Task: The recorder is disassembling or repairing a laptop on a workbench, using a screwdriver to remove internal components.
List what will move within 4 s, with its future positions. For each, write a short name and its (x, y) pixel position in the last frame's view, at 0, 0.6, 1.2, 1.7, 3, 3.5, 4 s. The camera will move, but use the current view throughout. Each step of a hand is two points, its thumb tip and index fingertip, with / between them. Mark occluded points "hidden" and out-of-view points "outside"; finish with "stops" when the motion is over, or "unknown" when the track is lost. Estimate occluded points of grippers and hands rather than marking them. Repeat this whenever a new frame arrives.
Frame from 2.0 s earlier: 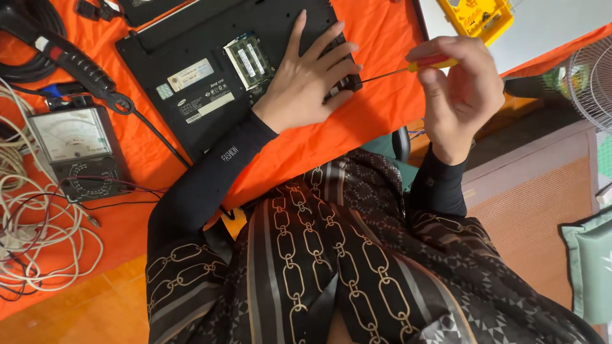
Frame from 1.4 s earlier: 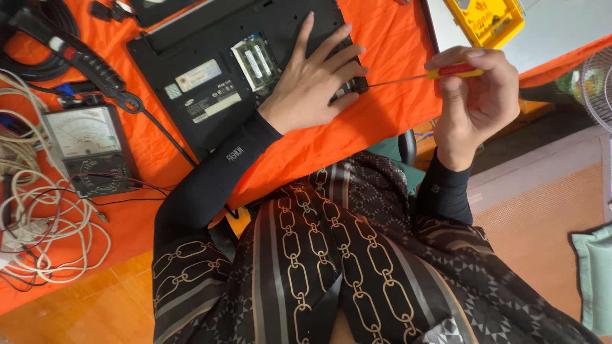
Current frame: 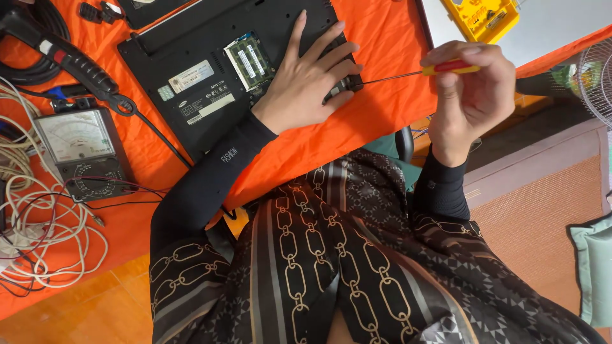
yellow and red handled screwdriver: (428, 71) (426, 72) (426, 72) (423, 75) (387, 80) stops
right hand: (440, 70)/(469, 53) (437, 71)/(462, 57) (439, 70)/(462, 56) (436, 71)/(453, 59) (393, 77)/(390, 65) (380, 86)/(387, 73) (387, 89)/(392, 67)

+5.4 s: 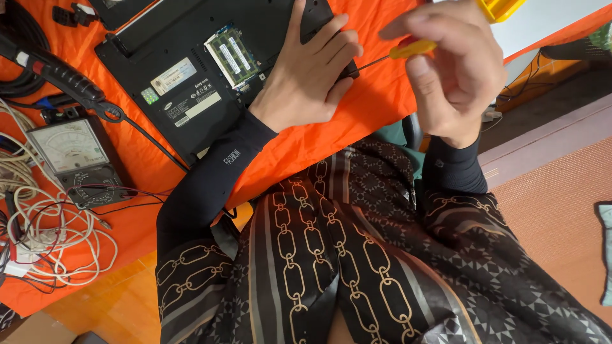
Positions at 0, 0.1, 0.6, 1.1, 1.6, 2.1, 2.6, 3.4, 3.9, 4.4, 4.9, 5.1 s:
yellow and red handled screwdriver: (400, 53) (393, 61) (405, 55) (417, 48) (534, 32) (436, 48) (437, 62) (439, 84) (421, 81) (420, 81) stops
clear red tester screwdriver: hidden hidden hidden hidden hidden hidden hidden (393, 69) (375, 73) (374, 70) stops
left hand: (343, 80)/(345, 56) (343, 81)/(344, 58) (341, 82)/(337, 62) (342, 85)/(339, 64) (344, 88)/(336, 54) (319, 140)/(314, 128) (338, 140)/(320, 107) (341, 135)/(317, 98) (342, 127)/(323, 94) stops
right hand: (405, 57)/(417, 27) (393, 65)/(411, 38) (367, 95)/(364, 100) (442, 37)/(459, 27) (553, 35)/(570, 13) (411, 41)/(414, 26) outside/(375, 2) (399, 81)/(402, 62) (391, 76)/(385, 62) (396, 69)/(380, 66) (399, 70)/(382, 70) (390, 70)/(378, 67)

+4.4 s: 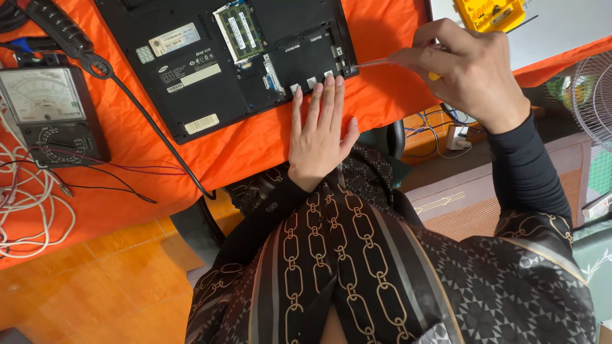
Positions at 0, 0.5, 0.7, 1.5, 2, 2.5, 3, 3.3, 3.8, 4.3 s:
yellow and red handled screwdriver: (435, 75) (430, 79) (430, 75) (432, 82) (426, 92) (421, 97) (428, 99) (418, 70) (429, 68) (440, 66)
clear red tester screwdriver: (392, 60) (388, 64) (387, 63) (390, 69) (387, 76) (385, 81) (393, 70) (390, 33) (382, 30) (382, 30)
right hand: (412, 63)/(399, 56) (414, 65)/(400, 62) (406, 64)/(396, 58) (395, 76)/(400, 63) (391, 87)/(391, 71) (388, 91)/(389, 75) (402, 81)/(404, 67) (402, 49)/(400, 32) (360, 76)/(359, 64) (369, 73)/(369, 66)

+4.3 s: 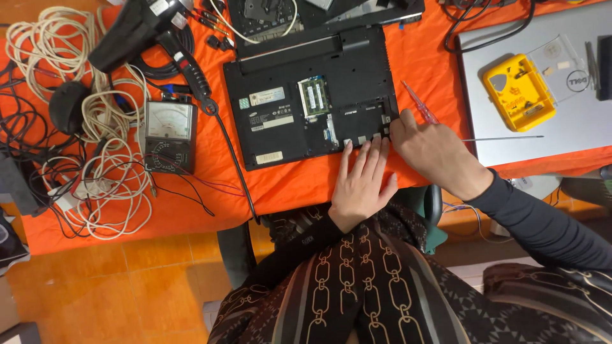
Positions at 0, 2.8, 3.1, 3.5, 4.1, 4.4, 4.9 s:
yellow and red handled screwdriver: (471, 140) (560, 82) outside outside outside stops
left hand: (393, 173)/(383, 140) (438, 258)/(459, 235) (419, 245)/(423, 233) (383, 184)/(387, 190) (382, 186)/(388, 188) stops
right hand: (409, 137)/(409, 132) outside/(589, 112) outside outside outside outside outside

